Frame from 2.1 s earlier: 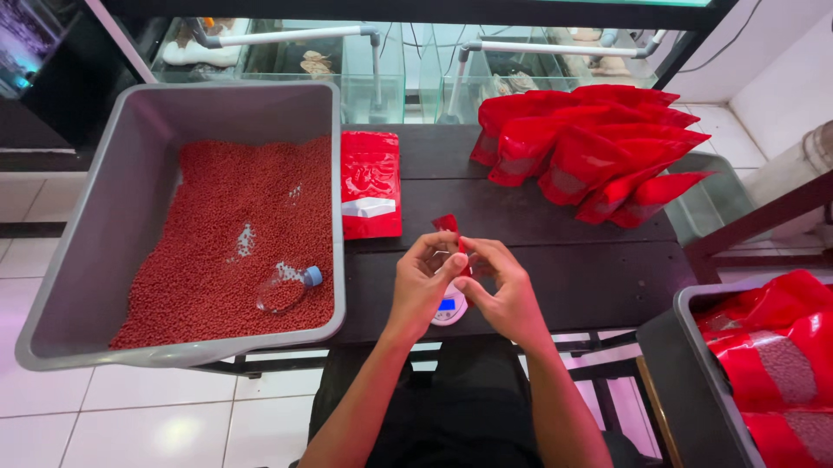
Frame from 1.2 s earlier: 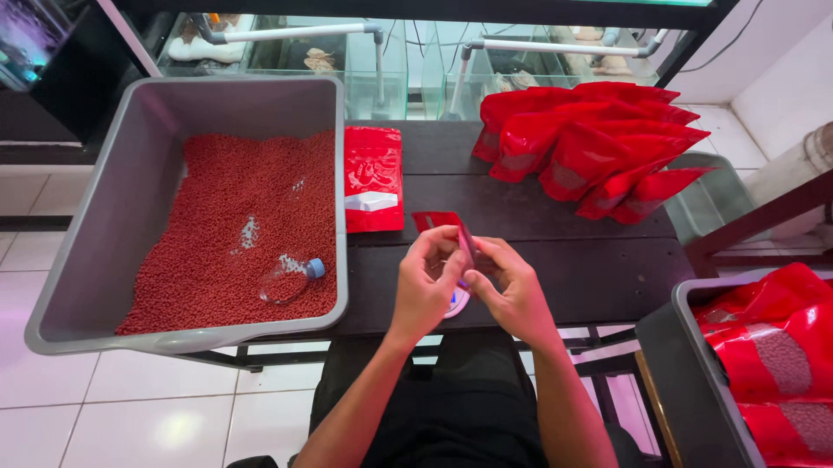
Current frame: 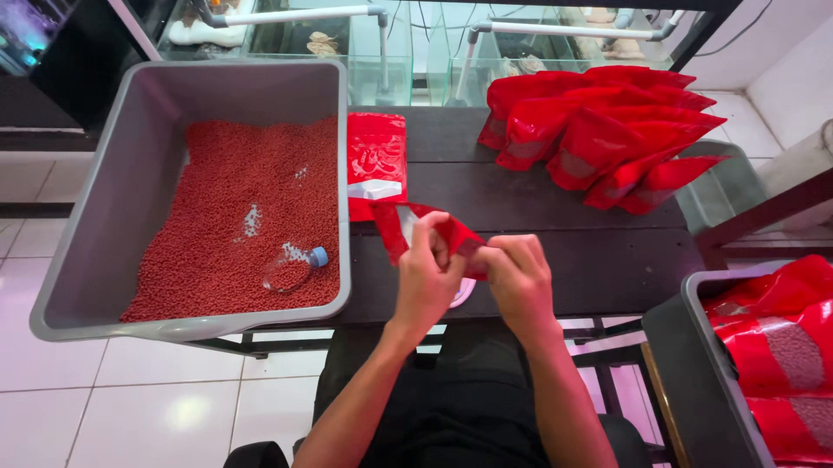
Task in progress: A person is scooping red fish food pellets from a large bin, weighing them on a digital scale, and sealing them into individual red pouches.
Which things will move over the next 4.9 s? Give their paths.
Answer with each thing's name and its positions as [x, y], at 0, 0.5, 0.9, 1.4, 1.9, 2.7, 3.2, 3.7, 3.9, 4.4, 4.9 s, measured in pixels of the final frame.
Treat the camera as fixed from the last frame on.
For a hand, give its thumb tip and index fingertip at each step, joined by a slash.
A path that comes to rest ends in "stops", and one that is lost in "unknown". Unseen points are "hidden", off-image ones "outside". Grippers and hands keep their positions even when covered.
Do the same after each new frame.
red pouch with clear window: [432, 234] [452, 207] [473, 216] [480, 224] [493, 220] [422, 211] [270, 184] [138, 193] [107, 202] [69, 218] [145, 201]
clear bottle scoop with blue cap: [293, 268] [293, 268] [293, 268] [293, 268] [293, 268] [293, 268] [298, 267] [302, 266] [298, 272] [205, 234] [275, 259]
left hand: [456, 258]/[447, 219] [509, 263]/[514, 228] [422, 207]/[403, 181] [424, 211]/[420, 208] [445, 240]/[408, 202] [452, 259]/[393, 167] [326, 225]/[214, 149] [195, 210]/[73, 170] [163, 211]/[48, 185] [130, 217]/outside [191, 221]/[87, 183]
right hand: [489, 250]/[477, 259] [499, 294]/[506, 231] [520, 279]/[523, 226] [512, 264]/[499, 257] [533, 237]/[528, 241] [434, 287]/[457, 166] [323, 262]/[285, 177] [326, 267]/[320, 246] [323, 274]/[321, 250] [223, 241]/[198, 221] [289, 266]/[284, 252]

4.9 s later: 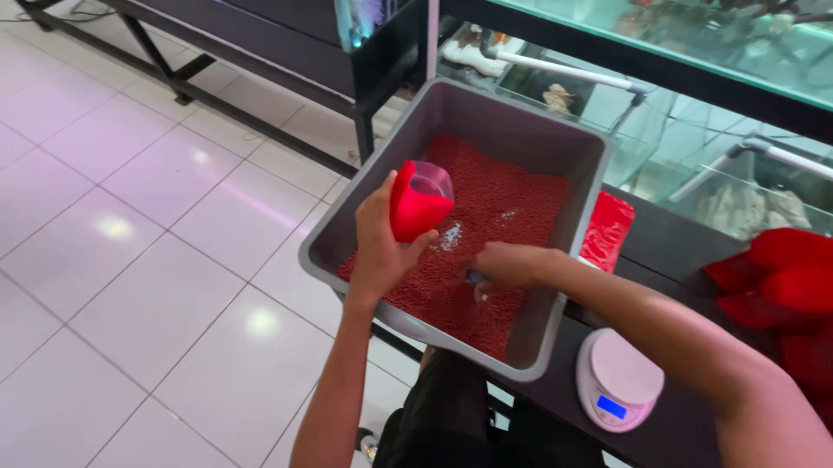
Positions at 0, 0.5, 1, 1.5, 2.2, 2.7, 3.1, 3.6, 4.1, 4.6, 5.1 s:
red pouch with clear window: [420, 203] [446, 234] [448, 242] [443, 226] [444, 228] [444, 224] [434, 213] [439, 218] [443, 231] [442, 225] [440, 223]
clear bottle scoop with blue cap: [458, 282] [520, 230] [494, 214] [487, 280] [520, 220] [492, 195] [455, 295] [502, 243] [485, 207] [496, 286] [492, 269]
left hand: [442, 234]/[392, 172] [447, 274]/[436, 203] [449, 282]/[445, 208] [452, 264]/[431, 195] [450, 267]/[432, 196] [449, 265]/[433, 192] [447, 249]/[416, 181] [449, 256]/[424, 187] [453, 270]/[436, 198] [450, 262]/[431, 195] [447, 262]/[428, 196]
right hand: [475, 300]/[473, 283] [535, 238]/[536, 221] [513, 235]/[509, 201] [505, 292]/[496, 272] [544, 227]/[542, 212] [508, 218]/[505, 186] [476, 305]/[471, 289] [518, 246]/[516, 233] [505, 227]/[500, 198] [511, 292]/[506, 282] [515, 264]/[508, 256]

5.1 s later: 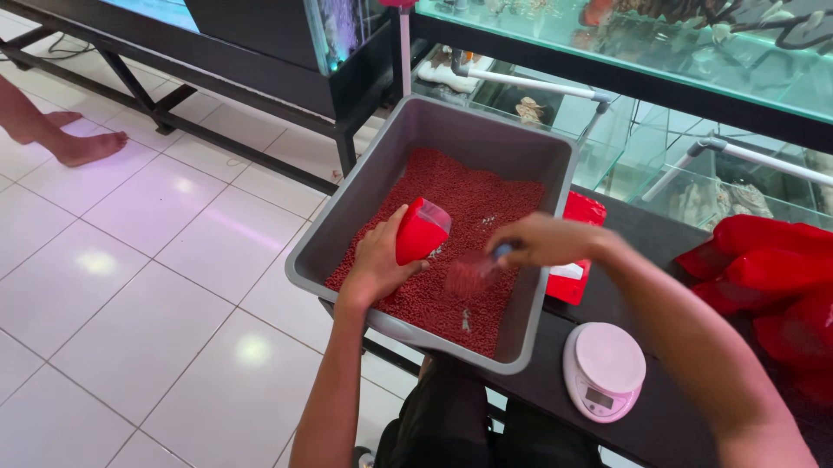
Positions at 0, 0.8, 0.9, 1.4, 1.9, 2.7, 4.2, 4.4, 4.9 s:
red pouch with clear window: [422, 231] [424, 238] [426, 237] [425, 237] [429, 241] [421, 230] [412, 224] stops
clear bottle scoop with blue cap: [474, 272] [489, 224] [495, 250] [471, 309] [489, 209] [460, 284] [456, 234] [432, 294] [468, 259]
left hand: [430, 269]/[408, 206] [434, 275]/[413, 214] [433, 275]/[414, 214] [432, 273]/[413, 212] [435, 279]/[418, 218] [431, 265]/[409, 207] [424, 254]/[396, 199] stops
right hand: [493, 265]/[488, 259] [513, 223]/[494, 215] [513, 254]/[503, 246] [485, 311]/[479, 302] [508, 222]/[507, 202] [481, 290]/[479, 276] [475, 249]/[471, 227] [445, 302]/[436, 284] [483, 259]/[479, 248]

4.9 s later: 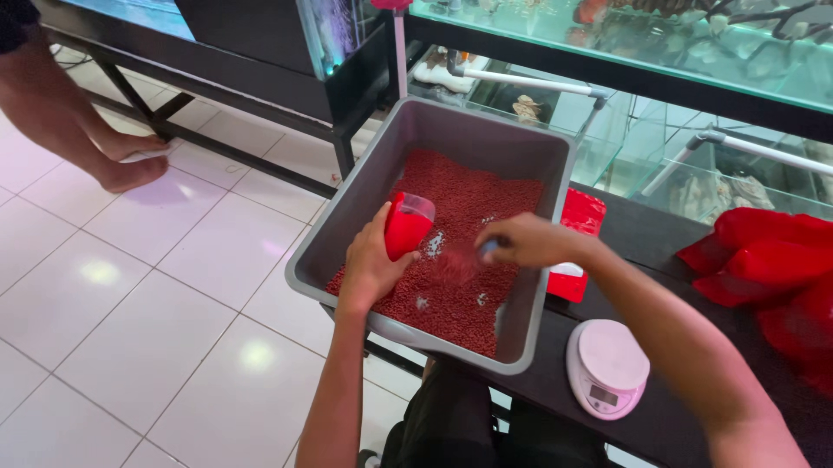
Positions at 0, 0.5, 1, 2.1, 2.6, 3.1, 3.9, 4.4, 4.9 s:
red pouch with clear window: [407, 226] [421, 241] [418, 236] [423, 248] [404, 224] [401, 224] [417, 239] [414, 233] [408, 238]
clear bottle scoop with blue cap: [466, 260] [461, 214] [468, 240] [468, 219] [453, 219] [439, 297] [452, 210] [481, 289] [472, 272]
left hand: [421, 256]/[389, 202] [433, 274]/[414, 213] [430, 269]/[407, 212] [433, 279]/[419, 219] [415, 250]/[386, 202] [414, 249]/[382, 199] [427, 268]/[408, 209] [422, 261]/[401, 208] [425, 264]/[398, 219]
right hand: [481, 260]/[476, 249] [485, 231]/[480, 205] [493, 251]/[483, 231] [488, 232]/[484, 209] [474, 238]/[471, 217] [458, 296]/[451, 291] [477, 228]/[468, 199] [501, 284]/[485, 280] [498, 266]/[487, 260]

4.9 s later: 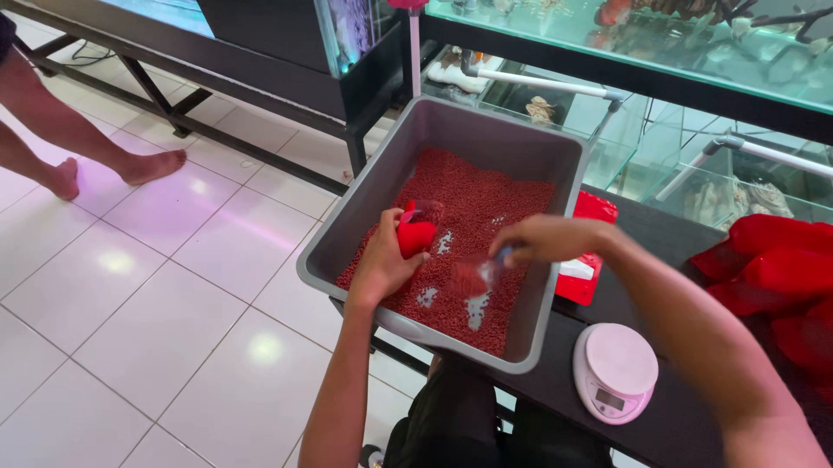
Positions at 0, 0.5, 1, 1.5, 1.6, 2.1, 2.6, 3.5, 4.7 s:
red pouch with clear window: [416, 234] [426, 245] [426, 247] [424, 238] [432, 243] [467, 225] [678, 301] [800, 424] [808, 428]
clear bottle scoop with blue cap: [479, 270] [462, 213] [485, 276] [484, 287] [483, 289] [482, 300] stops
left hand: [432, 260]/[407, 216] [438, 274]/[421, 225] [442, 270]/[415, 222] [451, 265]/[411, 220] [452, 274]/[416, 221] [429, 224]/[438, 210] [609, 276]/[618, 264] [716, 373]/[738, 362] [736, 393]/[752, 377]
right hand: [504, 264]/[494, 258] [489, 229]/[480, 202] [493, 283]/[491, 261] [432, 294]/[441, 234] [440, 293]/[444, 235] [483, 244]/[470, 219] [662, 309]/[659, 298] outside [773, 436]/[787, 410]

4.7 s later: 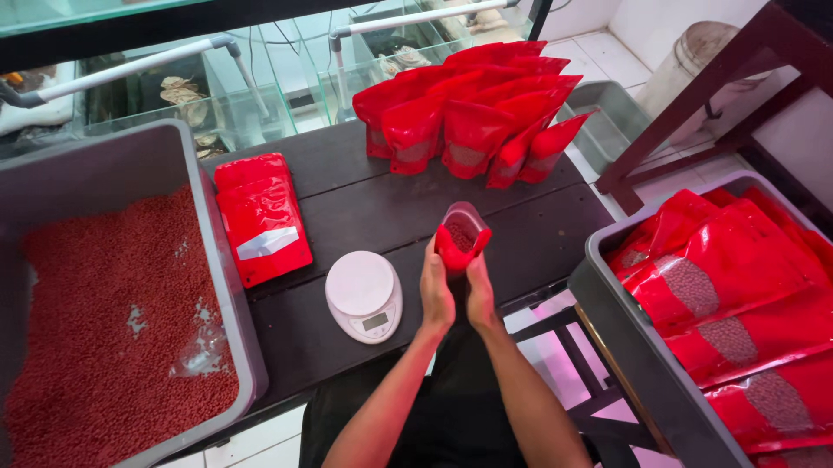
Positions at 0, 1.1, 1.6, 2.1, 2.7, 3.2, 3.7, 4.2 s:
red pouch with clear window: [459, 243] [354, 257] [342, 269] [342, 269] [342, 269] [338, 268] [263, 274] [180, 320]
left hand: [425, 250]/[433, 225] [330, 266]/[341, 243] [289, 291]/[291, 270] [283, 287]/[288, 277] [287, 288]/[292, 277] [342, 298]/[310, 263] [311, 280]/[271, 262] [243, 316]/[229, 287]
right hand: [466, 254]/[466, 228] [394, 249]/[374, 246] [429, 237]/[410, 221] [415, 238]/[408, 226] [408, 245]/[399, 238] [383, 269]/[380, 261] [332, 309]/[346, 251] [281, 291]/[277, 243]

